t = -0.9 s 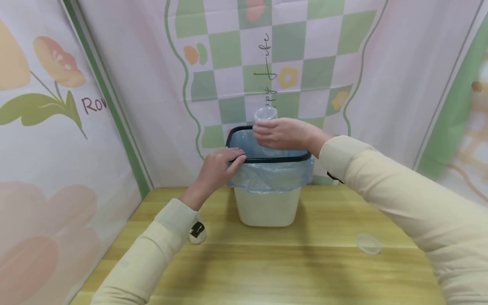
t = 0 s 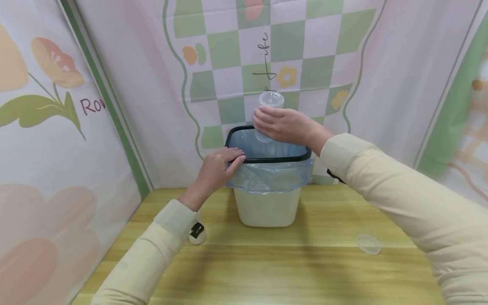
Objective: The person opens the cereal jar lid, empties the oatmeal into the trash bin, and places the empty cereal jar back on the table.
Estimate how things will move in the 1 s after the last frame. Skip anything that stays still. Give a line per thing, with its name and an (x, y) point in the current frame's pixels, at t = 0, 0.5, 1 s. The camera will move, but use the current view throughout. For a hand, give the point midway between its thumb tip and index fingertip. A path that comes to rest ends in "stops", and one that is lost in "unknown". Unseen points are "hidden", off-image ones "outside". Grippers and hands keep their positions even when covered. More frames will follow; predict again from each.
empty clear plastic jar: hidden (269, 128) (277, 121)

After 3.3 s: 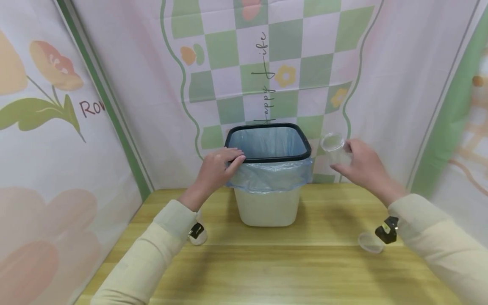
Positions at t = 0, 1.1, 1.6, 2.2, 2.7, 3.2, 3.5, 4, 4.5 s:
empty clear plastic jar: (337, 152) (351, 184) (354, 200) (356, 206) stops
left hand: (254, 156) (254, 157) (255, 156) (255, 156) (254, 156) (254, 156) (254, 156) (250, 153) (228, 157)
right hand: (348, 157) (358, 187) (360, 199) (363, 205) (365, 209) stops

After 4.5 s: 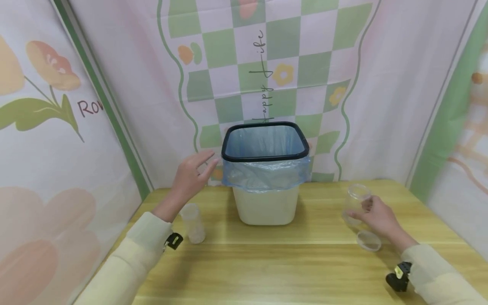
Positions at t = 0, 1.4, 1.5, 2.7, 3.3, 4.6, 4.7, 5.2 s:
clear jar with oatmeal: (194, 225) (194, 225) (194, 225) (196, 224) (199, 225) (229, 245) (233, 246) (247, 251)
round translucent jar lid: (190, 210) (190, 210) (190, 210) (190, 211) (192, 210) (234, 224) (238, 226) (254, 232)
left hand: (226, 156) (195, 208) (196, 210) (206, 224) (206, 224) (239, 240) (243, 242) (257, 249)
right hand: (366, 207) (375, 216) (374, 217) (355, 228) (348, 230) (319, 227) (315, 227) (296, 228)

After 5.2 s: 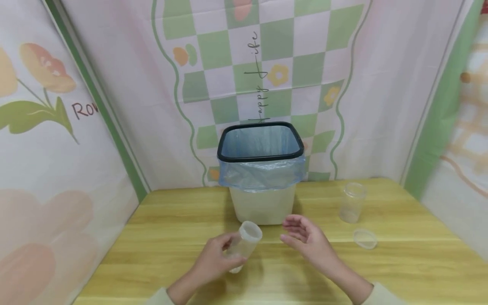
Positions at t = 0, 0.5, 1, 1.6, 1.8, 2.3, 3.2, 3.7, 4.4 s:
clear jar with oatmeal: (242, 249) (251, 252) (256, 256) (257, 259) (258, 259) (258, 263) (259, 257) (260, 260) (257, 266)
round translucent jar lid: (251, 231) (261, 234) (267, 238) (269, 240) (270, 240) (270, 243) (268, 236) (271, 240) (271, 246)
left hand: (254, 248) (263, 251) (267, 255) (269, 259) (269, 259) (272, 264) (272, 257) (273, 260) (271, 263)
right hand: (293, 227) (280, 236) (275, 239) (275, 241) (276, 242) (278, 245) (278, 240) (277, 241) (278, 249)

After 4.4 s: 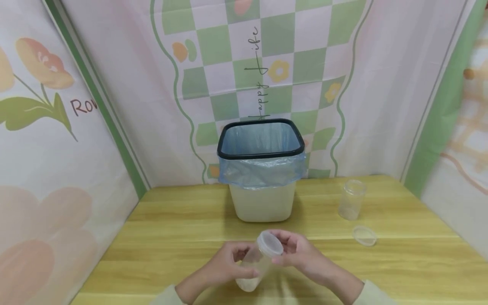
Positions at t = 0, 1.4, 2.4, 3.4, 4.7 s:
right hand: (278, 246) (277, 238) (279, 235) (275, 240) (275, 242)

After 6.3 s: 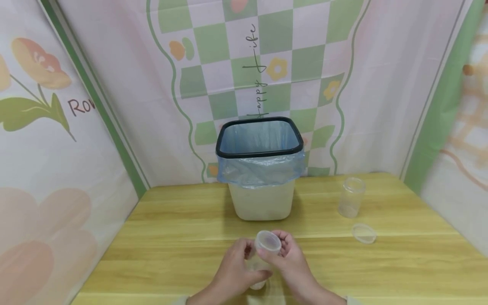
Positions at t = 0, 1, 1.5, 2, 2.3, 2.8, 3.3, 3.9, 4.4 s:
round translucent jar lid: (268, 241) (290, 217) (316, 202) (325, 204) (325, 209) (329, 218) (326, 222) stops
right hand: (275, 241) (298, 217) (323, 201) (330, 203) (333, 209) (340, 221) (340, 224) (336, 226) (335, 224)

